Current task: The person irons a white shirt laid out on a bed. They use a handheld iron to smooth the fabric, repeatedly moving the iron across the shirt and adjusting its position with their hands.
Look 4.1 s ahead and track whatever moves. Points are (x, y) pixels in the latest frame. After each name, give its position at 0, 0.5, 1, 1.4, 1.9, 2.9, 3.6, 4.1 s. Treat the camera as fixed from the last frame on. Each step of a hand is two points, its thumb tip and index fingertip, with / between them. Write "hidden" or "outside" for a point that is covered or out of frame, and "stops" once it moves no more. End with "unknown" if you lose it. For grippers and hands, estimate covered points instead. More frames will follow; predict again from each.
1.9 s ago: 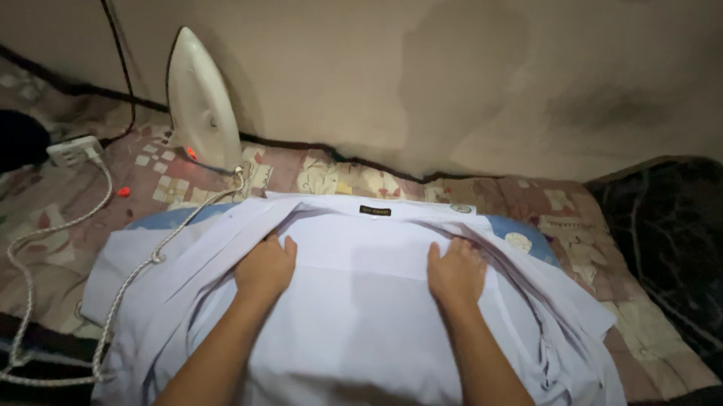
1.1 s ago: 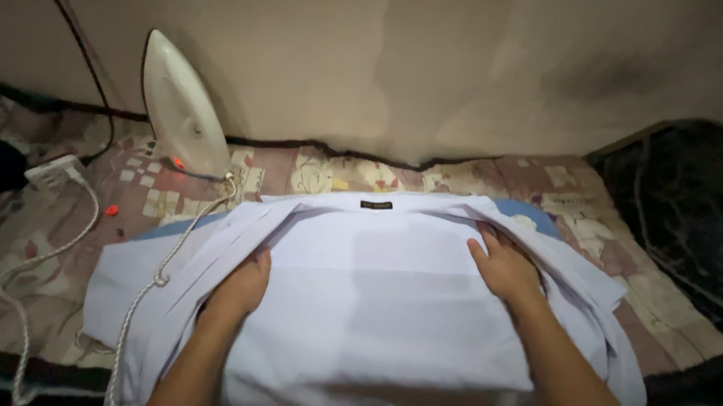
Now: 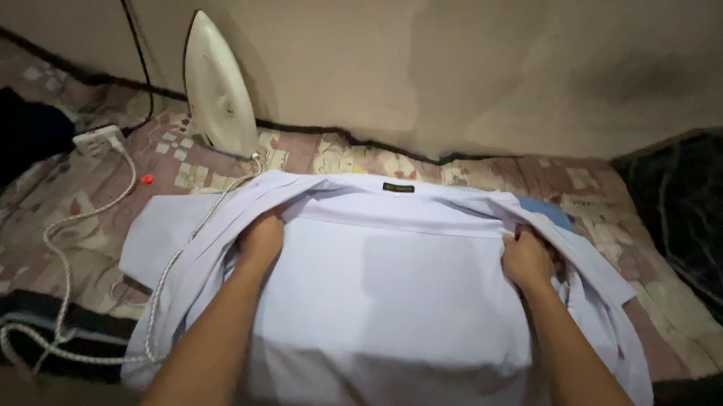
white collared shirt: (384, 293) (388, 276) (389, 261) (388, 266) (382, 280) stops
left hand: (278, 215)/(275, 199) (287, 176)/(281, 166) (321, 154)/(318, 146) (305, 233)/(294, 205) (270, 255)/(268, 225) (310, 212)/(298, 189) (351, 262)/(342, 232) (291, 300)/(285, 263)
right hand: (505, 236)/(518, 232) (500, 199)/(510, 191) (482, 184)/(492, 174) (479, 252)/(501, 228) (494, 274)/(505, 246) (481, 243)/(501, 224) (425, 269)/(436, 243) (483, 317)/(487, 280)

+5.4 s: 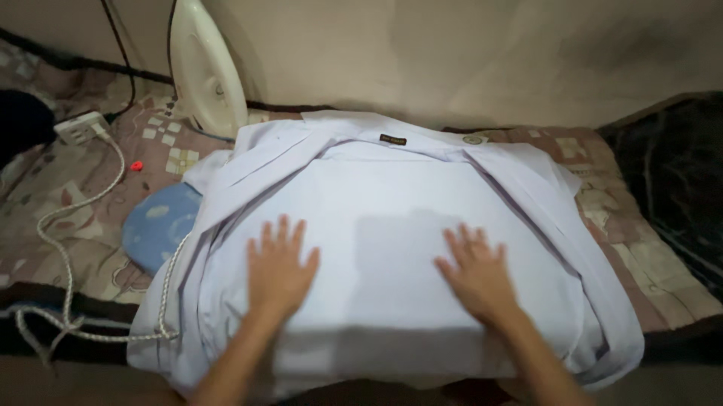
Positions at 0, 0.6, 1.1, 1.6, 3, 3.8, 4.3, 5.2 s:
white collared shirt: (386, 250) (386, 250) (385, 266) (385, 263) (381, 256) stops
white corded iron: (208, 70) (208, 70) (208, 70) (208, 70) (208, 70) (196, 71) outside (469, 261)
left hand: (316, 252)/(298, 221) (220, 313)/(206, 278) (181, 328)/(179, 310) (171, 309)/(166, 298) (269, 259)/(255, 223) (281, 300)/(280, 254) (259, 210)/(258, 207) (305, 399)/(300, 376)
right hand: (439, 264)/(451, 232) (546, 293)/(542, 267) (585, 302)/(595, 283) (590, 312)/(597, 299) (492, 238)/(501, 226) (183, 85)/(202, 77) outside (435, 224)/(467, 227)

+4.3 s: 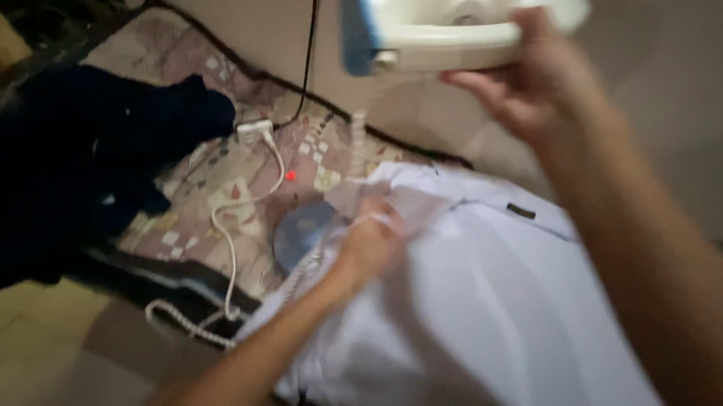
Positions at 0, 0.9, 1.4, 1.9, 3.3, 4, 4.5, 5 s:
white corded iron: (458, 28) (604, 349) (598, 347) (560, 312) (469, 238) (490, 290) (455, 248) (455, 255)
left hand: (398, 229)/(394, 225) outside/(392, 400) (407, 249)/(398, 222) (388, 236)/(391, 203) (371, 263)/(371, 232) (349, 228)/(358, 221) (339, 243)/(357, 220) (338, 249)/(352, 225)
right hand: (529, 4)/(490, 27) (576, 296)/(608, 310) (569, 296)/(599, 310) (525, 280)/(547, 281) (440, 188)/(472, 203) (455, 277)/(475, 267) (415, 220)/(438, 220) (414, 227)/(442, 221)

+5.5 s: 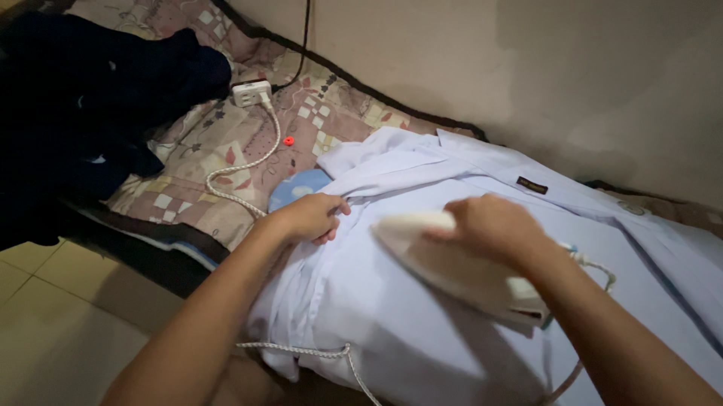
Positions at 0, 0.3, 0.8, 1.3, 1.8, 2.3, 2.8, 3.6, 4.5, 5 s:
white collared shirt: (480, 282) (483, 282) (482, 282) (490, 287) (501, 277) stops
white corded iron: (469, 265) (449, 274) (463, 240) (434, 314) (620, 362) (666, 384) (455, 256) outside (639, 315) (585, 280)
left hand: (335, 223)/(348, 216) (338, 212)/(350, 216) (335, 214)/(349, 216) (342, 228)/(347, 218) (336, 255)/(351, 201) (337, 255)/(351, 202) (345, 227)/(346, 205) (348, 223)/(351, 199) (408, 206)/(407, 180) (398, 215)/(403, 180)
right hand: (422, 239)/(451, 233) (400, 257)/(429, 243) (419, 213)/(454, 208) (387, 297)/(425, 286) (579, 343)/(599, 332) (639, 368)/(664, 352) (423, 216)/(423, 196) outside (611, 255)/(638, 262) (536, 235)/(575, 246)

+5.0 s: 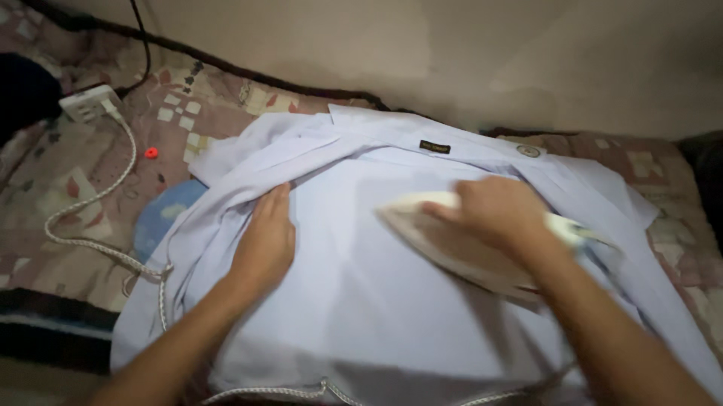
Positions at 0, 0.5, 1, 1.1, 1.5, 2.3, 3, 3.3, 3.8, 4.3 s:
white corded iron: (477, 242) (391, 219) (552, 256) (524, 245) (369, 210) (528, 237) (457, 233) (581, 250) (418, 246) (590, 323)
left hand: (287, 221)/(283, 181) (284, 249)/(268, 217) (284, 249)/(266, 213) (281, 249)/(260, 207) (250, 232)/(240, 204) (264, 236)/(253, 204) (252, 224)/(251, 204) (254, 223)/(254, 202) (250, 221)/(254, 203) (296, 246)/(294, 213)
right hand: (425, 210)/(465, 209) (337, 204)/(378, 189) (509, 220)/(546, 215) (484, 217)/(514, 213) (311, 195)/(355, 184) (487, 204)/(523, 205) (410, 196)/(434, 205) (545, 202)/(557, 213) (371, 220)/(401, 227) (569, 251)/(605, 238)

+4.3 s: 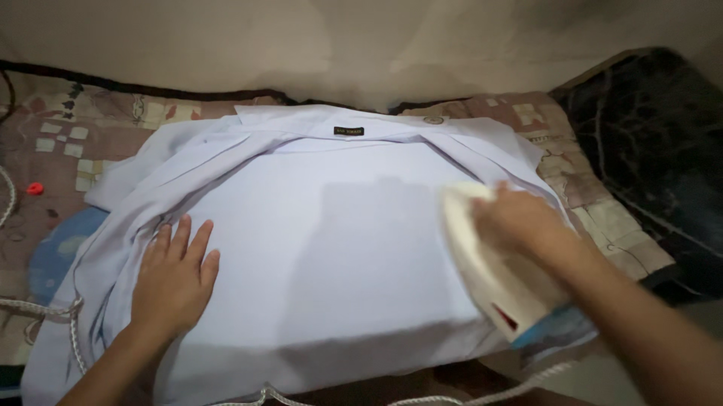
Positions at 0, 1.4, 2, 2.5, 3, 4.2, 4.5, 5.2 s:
white corded iron: (503, 262) (583, 313) (537, 301) (633, 319) (688, 317) (533, 273) (493, 279) (295, 289)
left hand: (216, 256)/(206, 223) (286, 264)/(285, 228) (442, 177)/(444, 158) (497, 204)/(482, 172) (544, 249)/(520, 210) (149, 297)/(142, 258) (121, 301)/(121, 288) (114, 324)/(111, 342)
right hand: (475, 203)/(502, 185) (568, 270)/(594, 252) (506, 234)/(537, 243) (577, 279)/(609, 288) (670, 297)/(680, 306) (523, 234)/(542, 238) (479, 250)/(489, 242) (250, 302)/(270, 276)

